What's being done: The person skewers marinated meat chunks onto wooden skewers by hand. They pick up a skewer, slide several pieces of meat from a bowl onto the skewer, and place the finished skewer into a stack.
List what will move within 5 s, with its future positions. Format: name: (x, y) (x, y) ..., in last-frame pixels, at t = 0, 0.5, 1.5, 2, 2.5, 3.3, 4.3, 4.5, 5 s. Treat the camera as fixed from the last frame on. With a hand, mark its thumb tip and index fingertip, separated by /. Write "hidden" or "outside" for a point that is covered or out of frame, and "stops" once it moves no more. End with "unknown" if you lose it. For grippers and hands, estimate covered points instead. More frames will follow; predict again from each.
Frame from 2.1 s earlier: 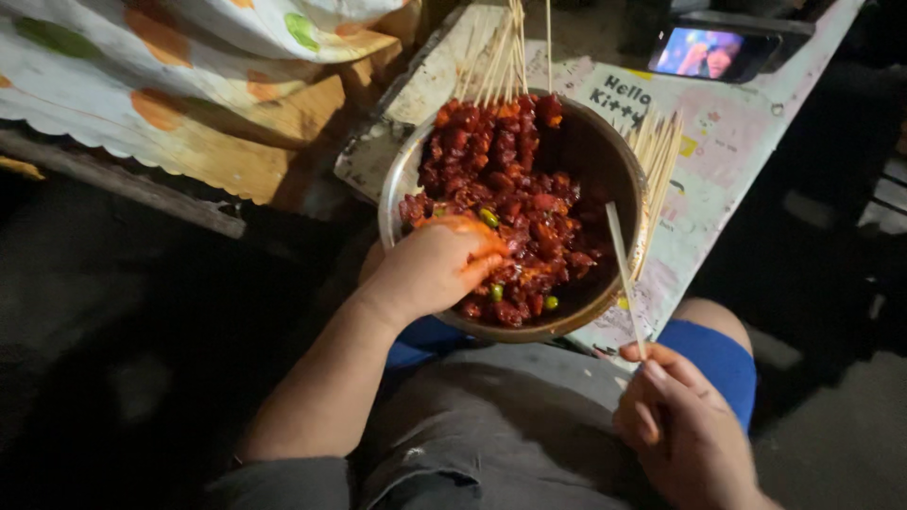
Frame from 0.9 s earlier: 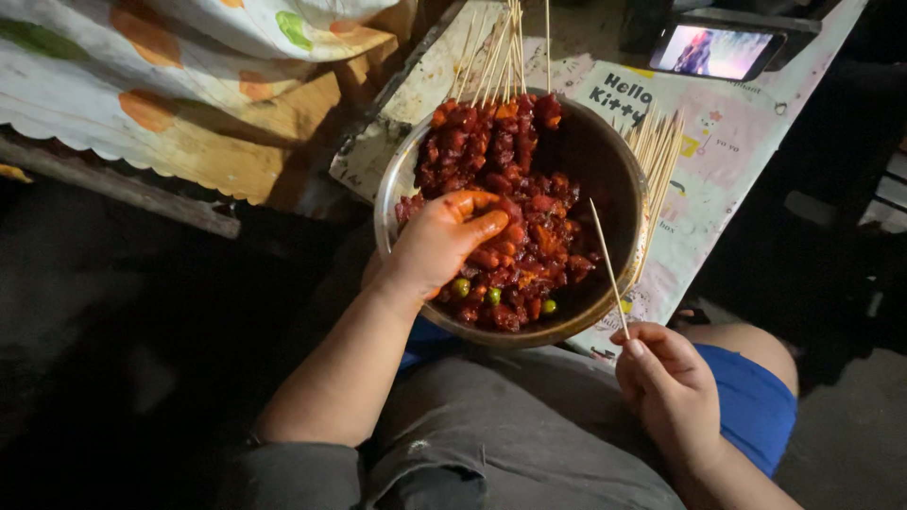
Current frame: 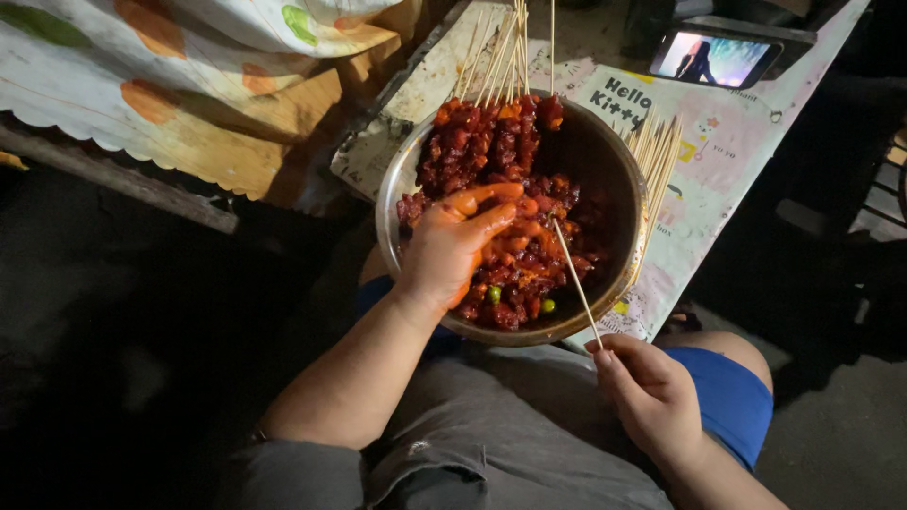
wooden skewer: (577, 283) (556, 291) (561, 300) (561, 303) (574, 286) (596, 275) (594, 276) (592, 278) (585, 281)
marinated meat chunk: (516, 210) (517, 221) (527, 240) (542, 263) (573, 283) (593, 271) (589, 273) (588, 274) (582, 278)
left hand: (504, 204)/(519, 188) (508, 204)/(520, 200) (520, 225)/(531, 224) (536, 250)/(545, 255) (551, 256)/(567, 256) (509, 230)/(504, 220) (514, 217)/(529, 189) (514, 224)/(537, 210) (515, 221)/(522, 204)

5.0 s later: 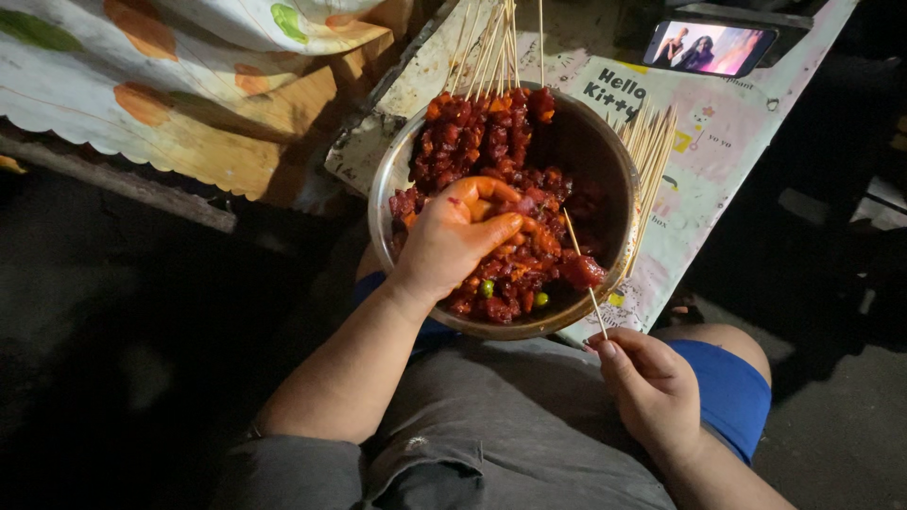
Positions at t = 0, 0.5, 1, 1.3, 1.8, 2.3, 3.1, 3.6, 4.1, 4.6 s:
wooden skewer: (585, 275) (564, 283) (560, 285) (564, 286) (566, 289) (566, 291) (577, 279) (575, 270) (578, 274) (584, 265)
marinated meat chunk: (582, 272) (563, 283) (559, 285) (564, 285) (564, 288) (564, 291) (578, 280) (577, 266) (580, 272) (590, 288)
marinated meat chunk: (522, 205) (521, 197) (522, 213) (531, 222) (536, 234) (544, 242) (569, 252) (566, 241) (577, 249) (582, 266)
left hand: (513, 216)/(520, 198) (517, 197)/(531, 188) (517, 200)/(525, 196) (523, 207)/(535, 202) (528, 220)/(548, 227) (531, 226)/(542, 228) (536, 240)/(554, 212) (558, 219)/(586, 225) (577, 235)/(605, 251) (604, 280)/(610, 261)
right hand: (609, 351)/(596, 343) (593, 356)/(584, 348) (590, 355)/(585, 347) (593, 353)/(588, 341) (593, 353)/(588, 345) (593, 357)/(585, 350) (603, 352)/(596, 344) (603, 354)/(593, 347) (602, 358)/(593, 351) (610, 350)/(598, 343)

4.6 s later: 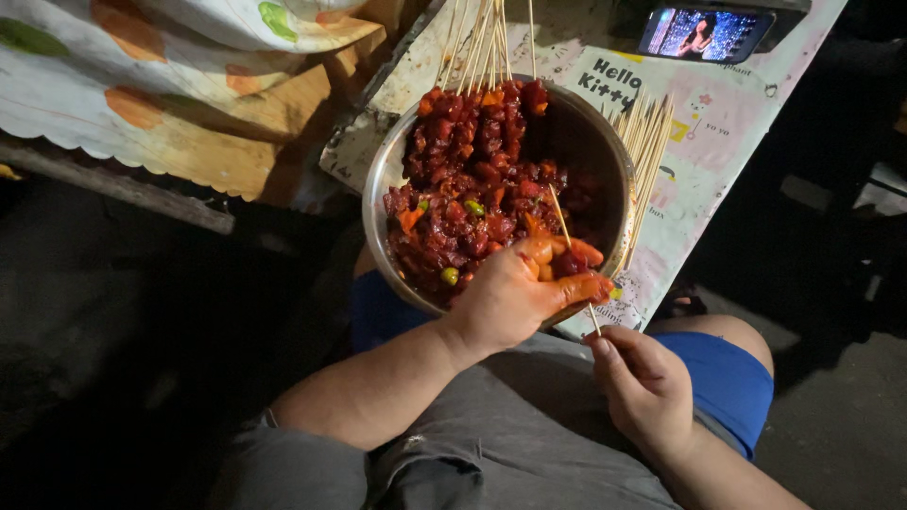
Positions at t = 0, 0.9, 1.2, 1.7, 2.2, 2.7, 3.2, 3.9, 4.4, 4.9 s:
wooden skewer: (574, 262) (609, 255) (601, 257) (607, 257) (606, 257) (573, 267) (550, 277) (555, 278) stops
marinated meat chunk: (581, 285) (611, 277) (603, 279) (609, 280) (609, 280) (581, 288) (562, 298) (566, 300) stops
marinated meat chunk: (570, 264) (605, 249) (597, 252) (604, 252) (603, 253) (568, 264) (547, 276) (553, 280) stops
marinated meat chunk: hidden hidden hidden hidden (520, 175) (508, 184) (504, 195) (520, 208) (536, 222) (535, 213)
left hand: (591, 277)/(598, 258) (496, 211)/(498, 200) (502, 239)/(494, 222) (511, 188)/(519, 174) (518, 182)/(529, 168) (500, 192)/(513, 177) (489, 172)/(513, 163) (514, 200)/(534, 194) (524, 209)/(546, 214) (515, 203)/(544, 207)
right hand: (601, 347)/(590, 340) (627, 342)/(613, 335) (620, 343)/(609, 336) (626, 343)/(613, 338) (627, 345)/(612, 338) (603, 350)/(592, 344) (586, 356)/(577, 349) (593, 355)/(587, 347) stops

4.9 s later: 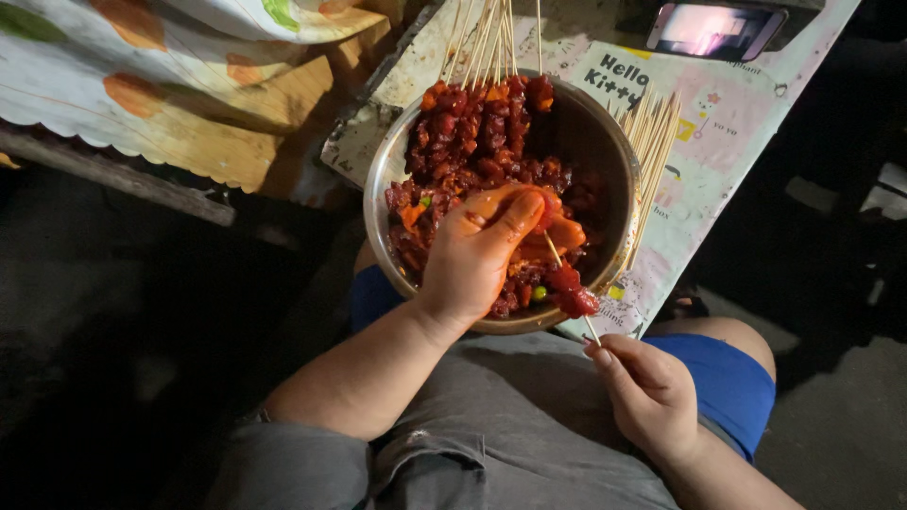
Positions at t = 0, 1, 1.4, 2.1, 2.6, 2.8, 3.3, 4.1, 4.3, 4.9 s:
wooden skewer: (568, 280) (580, 270) (619, 254) (616, 259) (615, 260) (593, 260) (578, 264) (583, 263) (584, 263) (602, 262)
marinated meat chunk: (578, 303) (588, 296) (621, 280) (619, 286) (618, 287) (598, 285) (586, 288) (590, 287) (591, 288) (606, 288)
marinated meat chunk: (564, 279) (578, 272) (615, 254) (613, 261) (610, 262) (589, 260) (575, 264) (579, 263) (581, 264) (601, 263)
marinated meat chunk: (546, 211) (577, 244) (616, 224) (611, 232) (609, 233) (584, 234) (568, 238) (573, 238) (575, 239) (596, 236)
left hand: (527, 201)/(555, 205) (564, 243)/(578, 216) (501, 178)/(500, 165) (506, 178)/(494, 179) (499, 179)/(501, 174) (498, 177)/(519, 163) (522, 193)/(531, 188) (499, 177)/(515, 161) (501, 178)/(514, 162) (476, 166)/(487, 156)
right hand: (602, 359)/(594, 350) (612, 356)/(603, 351) (637, 342)/(623, 337) (636, 349)/(622, 342) (635, 348)/(621, 342) (621, 346)/(608, 341) (611, 348)/(599, 343) (616, 349)/(601, 342) (618, 349)/(604, 342) (629, 351)/(615, 342)

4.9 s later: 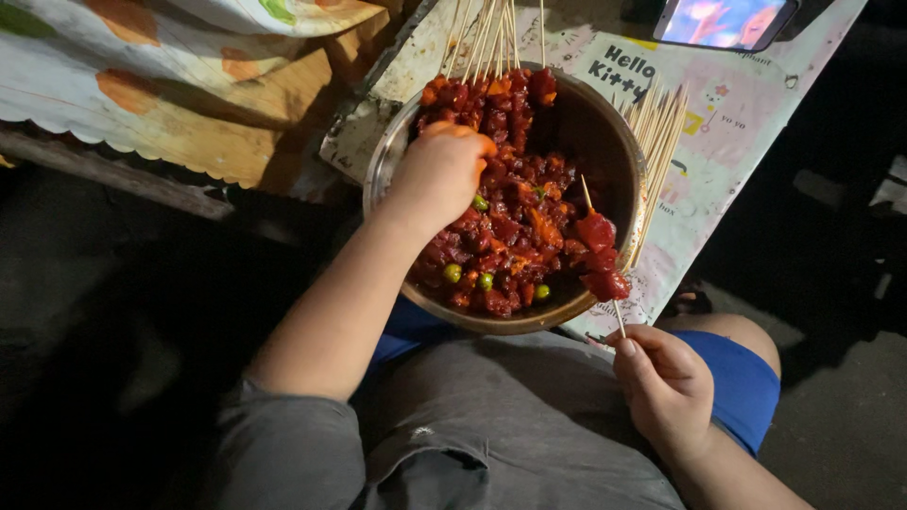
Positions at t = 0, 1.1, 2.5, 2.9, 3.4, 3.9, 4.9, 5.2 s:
wooden skewer: (602, 258) (565, 267) (573, 263) (580, 266) (585, 254) (585, 254) (422, 110) (432, 90)
marinated meat chunk: (607, 285) (577, 291) (584, 294) (590, 298) (597, 286) (596, 282) hidden hidden
marinated meat chunk: (601, 259) (564, 267) (573, 272) (579, 276) (587, 261) (583, 258) hidden hidden
marinated meat chunk: (597, 232) (556, 244) (565, 249) (573, 253) (579, 233) (575, 232) hidden hidden
marinated meat chunk: hidden (514, 175) (554, 210) (567, 218) (570, 201) (566, 200) hidden hidden
left hand: (475, 162)/(487, 151) (498, 158)/(521, 153) (536, 200)/(543, 192) (556, 215)/(562, 205) (577, 255)/(588, 217) (605, 291)/(611, 247) (426, 136)/(400, 147) (416, 124)/(403, 92)
right hand: (629, 348)/(615, 339) (608, 352)/(599, 340) (608, 353)/(598, 342) (611, 354)/(601, 345) (615, 347)/(603, 340) (612, 346)/(601, 339) (639, 346)/(591, 337) (655, 348)/(607, 340)

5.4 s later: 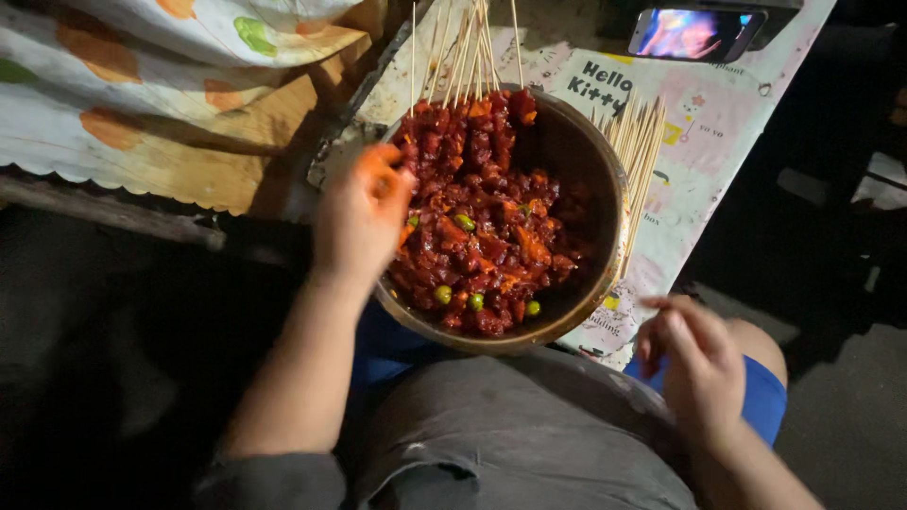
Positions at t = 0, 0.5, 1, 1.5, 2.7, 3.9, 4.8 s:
wooden skewer: hidden hidden (654, 150) (637, 169) (641, 224) (560, 279) (569, 277)
left hand: (407, 180)/(392, 162) (467, 258)/(454, 229) (458, 258)/(451, 232) (459, 255)/(451, 233) (456, 249)/(450, 233) (482, 228)/(485, 209) (452, 256)/(443, 250)
right hand: (672, 317)/(644, 307) (629, 214)/(639, 224) (629, 199)/(635, 217) (627, 205)/(639, 220) (662, 290)/(646, 268) (595, 352)/(578, 347) (600, 352)/(584, 347)

